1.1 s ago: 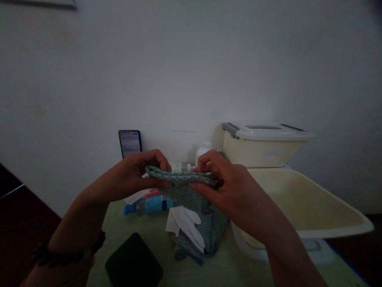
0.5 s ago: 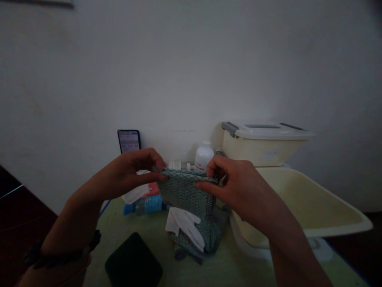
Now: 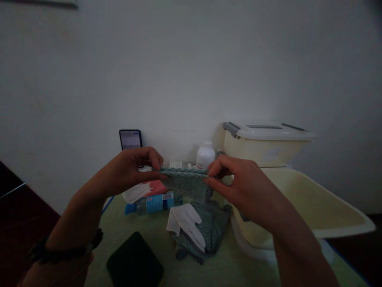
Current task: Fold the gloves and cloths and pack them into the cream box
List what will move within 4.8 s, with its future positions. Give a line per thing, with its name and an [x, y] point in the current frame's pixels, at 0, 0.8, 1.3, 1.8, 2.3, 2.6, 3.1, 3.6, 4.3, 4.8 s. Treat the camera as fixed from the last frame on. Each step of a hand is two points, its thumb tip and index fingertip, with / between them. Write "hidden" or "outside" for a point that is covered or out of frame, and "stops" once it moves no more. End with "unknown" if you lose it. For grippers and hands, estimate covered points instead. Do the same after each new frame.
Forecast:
green cloth with checkered trim: [186, 182] [181, 207] [189, 205] [195, 175] [189, 164] [188, 167] [186, 172] [172, 199] [181, 204] [180, 207]
left hand: [162, 177]/[156, 173] [189, 183]/[188, 173] [184, 197]/[190, 182] [168, 146]/[164, 134] [176, 174]/[176, 150] [175, 174]/[177, 155] [169, 174]/[168, 171] [171, 203]/[177, 188] [171, 191]/[171, 184] [170, 187]/[169, 182]
right hand: [208, 179]/[211, 182] [185, 187]/[188, 185] [191, 172]/[192, 170] [219, 153]/[205, 158] [199, 177]/[197, 148] [201, 179]/[197, 155] [202, 176]/[196, 168] [180, 186]/[183, 174] [182, 194]/[192, 186] [193, 182]/[192, 181]

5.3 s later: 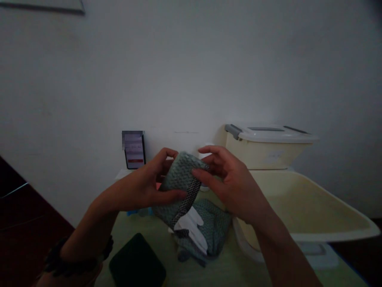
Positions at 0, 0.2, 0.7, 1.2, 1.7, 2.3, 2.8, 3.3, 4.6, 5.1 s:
green cloth with checkered trim: [179, 187] [181, 186] [200, 158] [284, 167] [341, 184] [273, 248] [207, 230] [200, 227] [346, 216] [346, 216]
open cream plastic box: [298, 209] [298, 209] [298, 209] [298, 209] [320, 221] [254, 239] [237, 233] [241, 237] [269, 217] [303, 210]
left hand: [184, 191]/[183, 167] [185, 192]/[184, 179] [195, 196]/[192, 186] [236, 200]/[229, 202] [255, 191]/[250, 192] [195, 210]/[191, 197] [186, 209]/[190, 201] [187, 216]/[193, 206] [208, 189]/[210, 186] [254, 183]/[253, 187]
right hand: [195, 173]/[196, 157] [196, 174]/[197, 165] [203, 161]/[202, 150] [267, 158]/[260, 151] [304, 171]/[293, 168] [229, 207]/[222, 202] [203, 217]/[198, 216] [215, 259]/[202, 224] [260, 220]/[245, 206] [296, 210]/[282, 202]

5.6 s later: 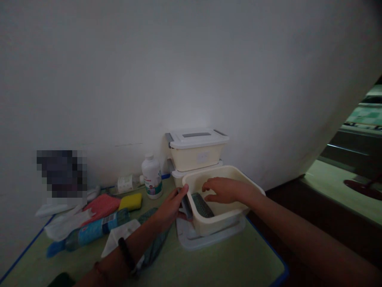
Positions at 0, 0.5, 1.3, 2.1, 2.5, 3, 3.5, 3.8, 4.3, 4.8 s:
green cloth with checkered trim: [153, 243] [153, 243] [153, 243] [137, 191] [138, 194] [130, 227] [107, 215] [112, 224] [121, 208] [126, 207]
white glove: [121, 238] [121, 238] [117, 242] [129, 231] [108, 257] [70, 277] stops
left hand: [188, 185]/[192, 192] [156, 206]/[151, 210] [120, 231]/[125, 230] [123, 242]/[135, 227] [122, 231]/[122, 238] [109, 207]/[113, 205] [99, 186]/[88, 193] [111, 196]/[111, 195] [88, 195]/[79, 197] [83, 181]/[77, 187]
right hand: [206, 200]/[202, 194] [181, 191]/[181, 193] [159, 232]/[159, 218] [127, 184]/[132, 182] [131, 178]/[134, 171] [111, 201]/[111, 181] [101, 205]/[114, 189] [109, 192]/[114, 201] [139, 162]/[141, 160] [146, 156]/[144, 154]

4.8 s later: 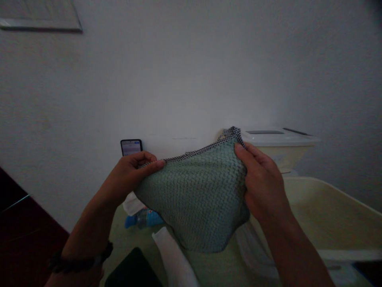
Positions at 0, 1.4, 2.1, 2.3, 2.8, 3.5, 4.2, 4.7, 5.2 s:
green cloth with checkered trim: [196, 198] [202, 232] [175, 217] [177, 220] [201, 189] [201, 191] [198, 174] [191, 180] [191, 216]
right hand: [234, 145]/[228, 143] [193, 189]/[175, 186] [192, 202]/[194, 199] [208, 205]/[206, 195] [227, 150]/[220, 151] [228, 152]/[222, 156] [240, 168]/[232, 165] [252, 160]/[243, 166] [189, 198]/[190, 174]

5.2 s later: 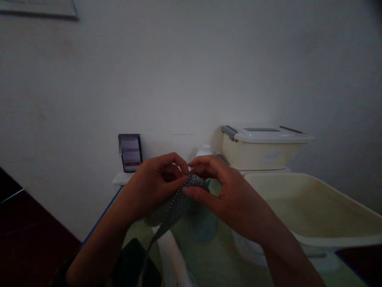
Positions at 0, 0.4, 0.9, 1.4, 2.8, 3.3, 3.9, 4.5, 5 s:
green cloth with checkered trim: [188, 207] [204, 211] [201, 214] [216, 204] [187, 201] [185, 203] [183, 199] [192, 206] [209, 201]
left hand: [191, 179]/[187, 177] [182, 192]/[185, 169] [193, 179]/[181, 167] [178, 173]/[192, 176] [170, 172]/[160, 167] [171, 168]/[160, 168] [185, 167]/[185, 170] [197, 180]/[194, 176] [199, 185]/[197, 181]
right hand: [186, 190]/[188, 168] [212, 166]/[205, 160] [209, 182]/[212, 183] [213, 163]/[219, 173] [218, 172]/[222, 173] [221, 175]/[225, 181] [214, 178]/[205, 161] [209, 174]/[204, 170] [236, 155]/[232, 155]

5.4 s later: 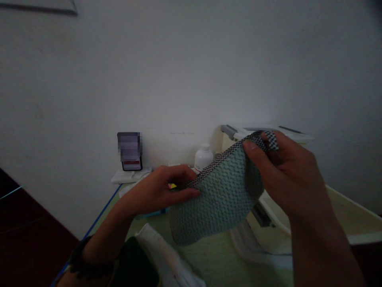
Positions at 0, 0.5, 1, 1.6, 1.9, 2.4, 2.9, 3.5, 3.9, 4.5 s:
green cloth with checkered trim: [218, 194] [217, 177] [202, 170] [178, 191] [170, 224] [176, 220] [173, 214] [174, 215] [177, 215] [180, 219]
left hand: [197, 194]/[195, 191] [175, 195]/[166, 193] [162, 165]/[152, 160] [142, 159]/[140, 153] [145, 189]/[148, 182] [174, 251]/[186, 233] [178, 239]/[181, 239] [181, 242]/[184, 242] [162, 232]/[175, 226] [130, 218]/[150, 216]
right hand: [246, 147]/[244, 149] [256, 142]/[254, 147] [250, 155]/[241, 150] [217, 165]/[212, 162] [210, 210]/[207, 195] [214, 222]/[210, 197] [187, 253]/[180, 249] [190, 241]/[185, 244] [200, 233]/[196, 236] [202, 252]/[198, 251]

